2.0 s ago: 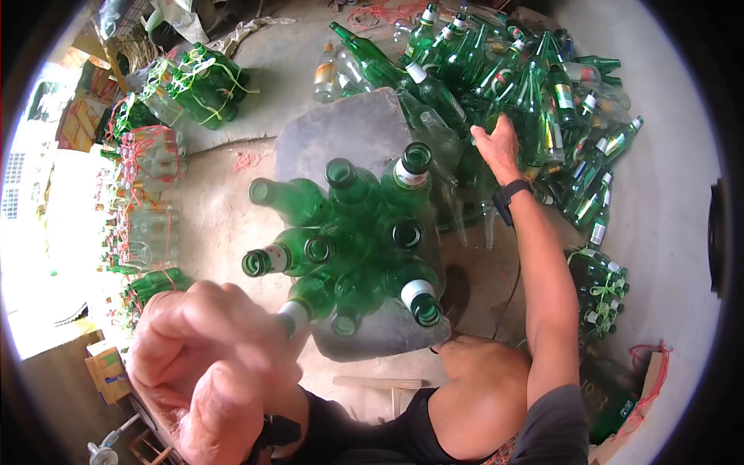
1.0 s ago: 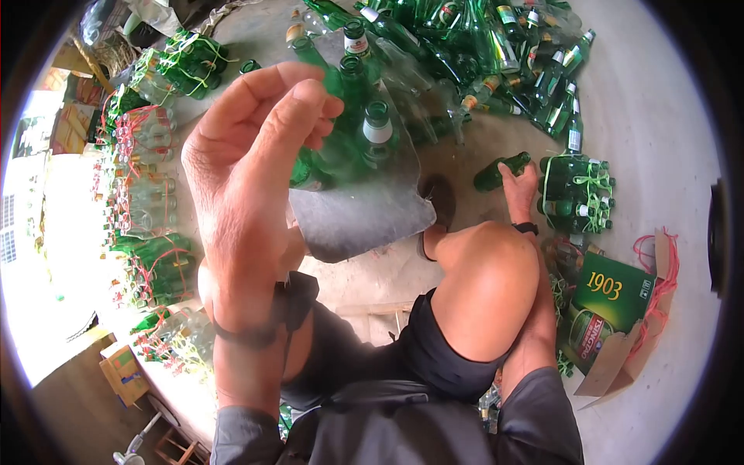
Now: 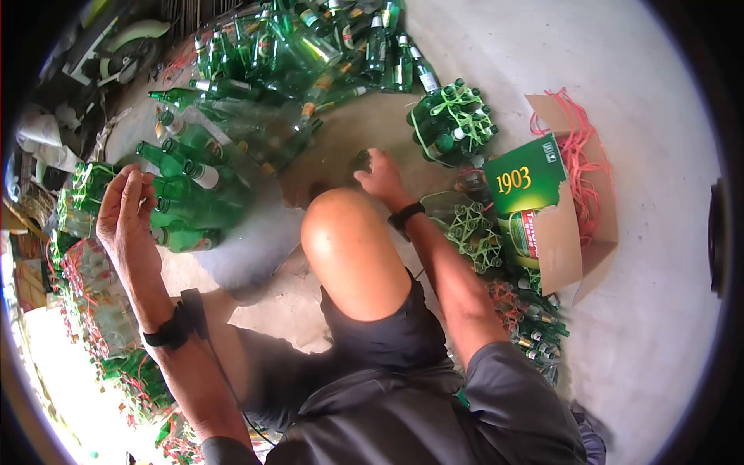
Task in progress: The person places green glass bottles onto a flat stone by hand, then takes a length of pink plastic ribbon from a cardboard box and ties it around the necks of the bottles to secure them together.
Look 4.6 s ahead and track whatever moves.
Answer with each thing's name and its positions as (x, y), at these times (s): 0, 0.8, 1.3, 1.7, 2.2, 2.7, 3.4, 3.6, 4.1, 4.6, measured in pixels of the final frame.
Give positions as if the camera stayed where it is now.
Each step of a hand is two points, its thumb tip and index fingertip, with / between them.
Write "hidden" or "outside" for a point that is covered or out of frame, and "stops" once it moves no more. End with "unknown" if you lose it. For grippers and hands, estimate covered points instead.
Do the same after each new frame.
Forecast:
length of pink plastic ribbon: hidden (601, 138) (579, 122) (574, 123) (634, 118) (707, 194) (395, 413) (344, 411) (314, 409) (288, 432)
left hand: (132, 178)/(133, 164) (161, 256)/(162, 240) (169, 272)/(169, 258) (174, 273)/(176, 260) (211, 289)/(212, 274) (331, 331)/(335, 316) (415, 373)/(431, 365) (330, 377)/(347, 365) (244, 423)/(247, 414) outside
right hand: (359, 171)/(368, 153) (602, 198)/(598, 172) (580, 163)/(567, 140) (566, 155)/(558, 137) (656, 154)/(650, 132) unknown

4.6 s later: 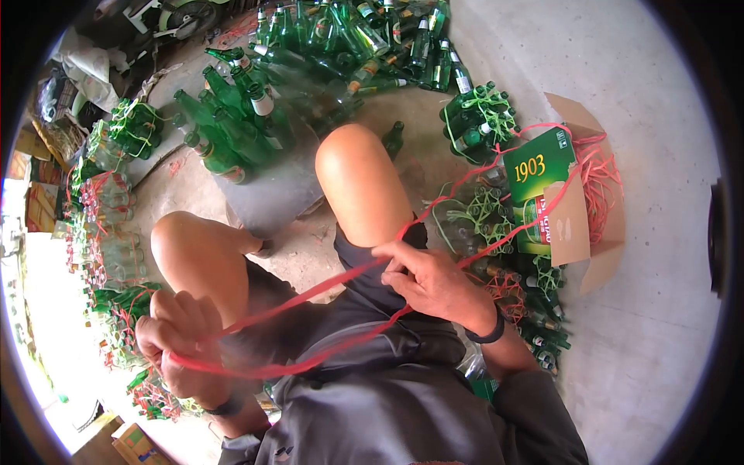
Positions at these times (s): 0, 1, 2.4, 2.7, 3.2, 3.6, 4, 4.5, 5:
length of pink plastic ribbon: (291, 305) (348, 233) (435, 165) (450, 164) (450, 154) (463, 153) (483, 147) (512, 166) (513, 171)
left hand: (179, 353)/(189, 354) (292, 305)/(294, 290) (413, 211)/(414, 213) (436, 203)/(437, 205) (443, 190)/(448, 191) (459, 191)/(458, 194) (460, 193)/(460, 194) (467, 205)/(470, 207) (474, 211)/(477, 213)
right hand: (393, 275)/(383, 249) (332, 269)/(328, 259) (491, 75)/(487, 73) (499, 84)/(498, 81) (473, 76)/(485, 79) (494, 51)/(493, 49) (544, 45)/(539, 46) (600, 83)/(595, 82) (597, 87)/(592, 90)

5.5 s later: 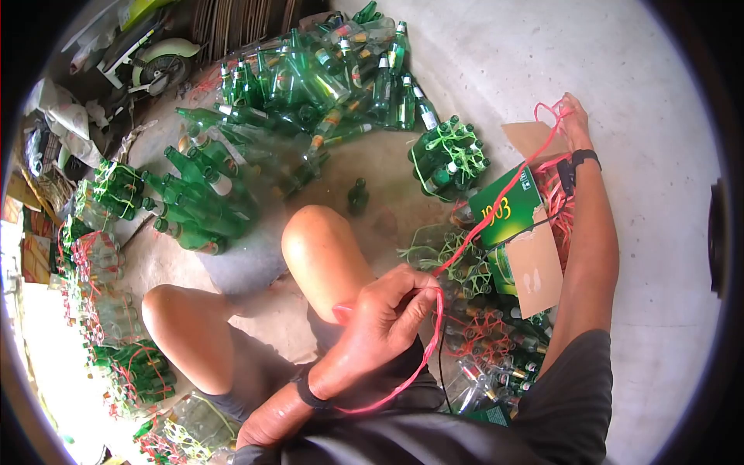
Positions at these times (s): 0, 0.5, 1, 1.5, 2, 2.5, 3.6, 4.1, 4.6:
length of pink plastic ribbon: (480, 227) (470, 226) (360, 224) (331, 254) (339, 262) (324, 287) (336, 315) (314, 313) (319, 324)
left hand: (429, 292)/(432, 292) (393, 297)/(402, 294) (193, 319)/(205, 318) (145, 368)/(150, 356) (152, 354)/(156, 350) (205, 352)/(208, 345) (320, 333)/(338, 319) (287, 326)/(302, 319) (225, 311)/(240, 304)
right hand: (562, 95)/(561, 92) (611, 98)/(601, 93) (604, 102)/(595, 101) (583, 123)/(581, 120) (607, 92)/(590, 88) (610, 58)/(575, 50) (350, 315)/(315, 289) (407, 293)/(365, 253) (541, 222)/(504, 166)

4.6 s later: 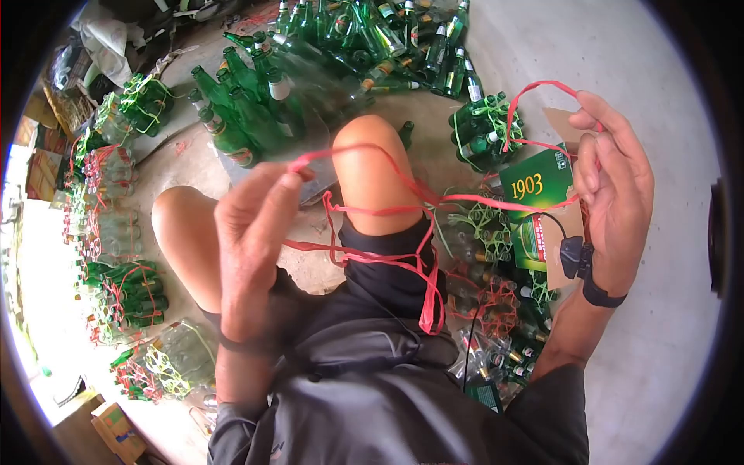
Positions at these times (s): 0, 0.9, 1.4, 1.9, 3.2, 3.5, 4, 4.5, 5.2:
length of pink plastic ribbon: (413, 188) (449, 134) (446, 126) (410, 197) (414, 174) (404, 186) (390, 178) (384, 157) (367, 150)
left hand: (289, 174)/(305, 174) (454, 249)/(462, 203) (423, 226)/(432, 232) (393, 245)/(391, 253) (412, 190)/(423, 180) (423, 191)/(423, 163) (410, 192)/(412, 174) (414, 174)/(415, 167) (419, 157)/(418, 152)
right hand: (608, 137)/(580, 95) (452, 209)/(418, 169) (433, 180)/(418, 129) (446, 153)/(426, 121) (448, 180)/(448, 160) (419, 199)/(440, 157) (395, 226)/(427, 166) (456, 189)/(437, 129) (426, 164)/(403, 120)

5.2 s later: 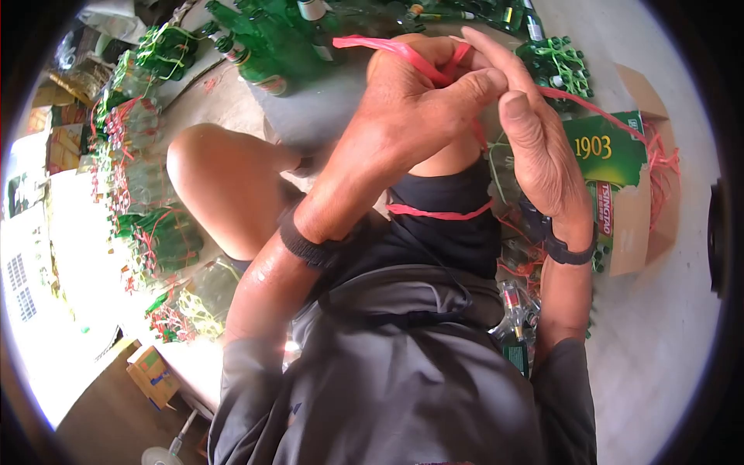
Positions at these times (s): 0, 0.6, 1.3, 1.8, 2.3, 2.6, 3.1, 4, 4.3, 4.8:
length of pink plastic ribbon: (428, 67) (486, 109) (505, 111) (514, 59) (487, 76) (534, 107) (551, 156) (544, 77) (598, 196) (595, 195)
left hand: (498, 84)/(494, 78) (541, 116)/(524, 127) (503, 156)/(499, 160) (476, 145)/(483, 141) (507, 201)/(496, 173) (506, 200)/(505, 179) (537, 168)/(539, 165) (473, 125)/(465, 96) (574, 146)/(568, 166) (595, 198)/(591, 203)
right hand: (517, 93)/(474, 36) (559, 119)/(497, 54) (575, 93)/(532, 68) (646, 119)/(629, 89) (610, 146)/(593, 112) (623, 152)/(590, 105) (575, 149)/(551, 110) (647, 143)/(633, 108) (557, 206)/(540, 198) (508, 240)/(496, 232)

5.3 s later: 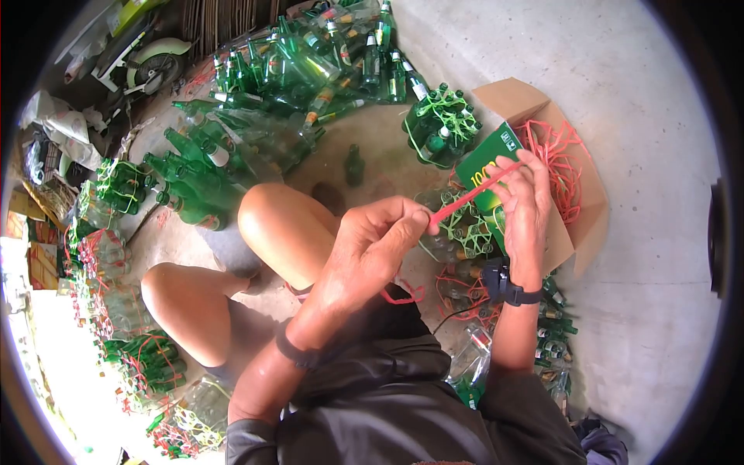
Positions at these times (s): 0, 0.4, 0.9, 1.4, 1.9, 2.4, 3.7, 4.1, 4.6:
length of pink plastic ribbon: (442, 214) (395, 237) (321, 254) (384, 244) (405, 273) (295, 238) (427, 346) (406, 211) (314, 297)
left hand: (424, 215)/(433, 232) (331, 252)/(351, 270) (157, 323)/(177, 333) (291, 230)/(313, 215) (397, 242)/(404, 249) (226, 263)/(244, 277) (435, 236)/(442, 234) (357, 246)/(353, 209) (305, 306)/(316, 281)
right hand: (517, 170)/(511, 151) (520, 160)/(520, 142) (522, 159)/(524, 141) (485, 177)/(480, 162) (421, 227)/(409, 192) (518, 161)/(510, 137) (509, 186)/(504, 154) (432, 211)/(417, 170) (338, 318)/(312, 301)

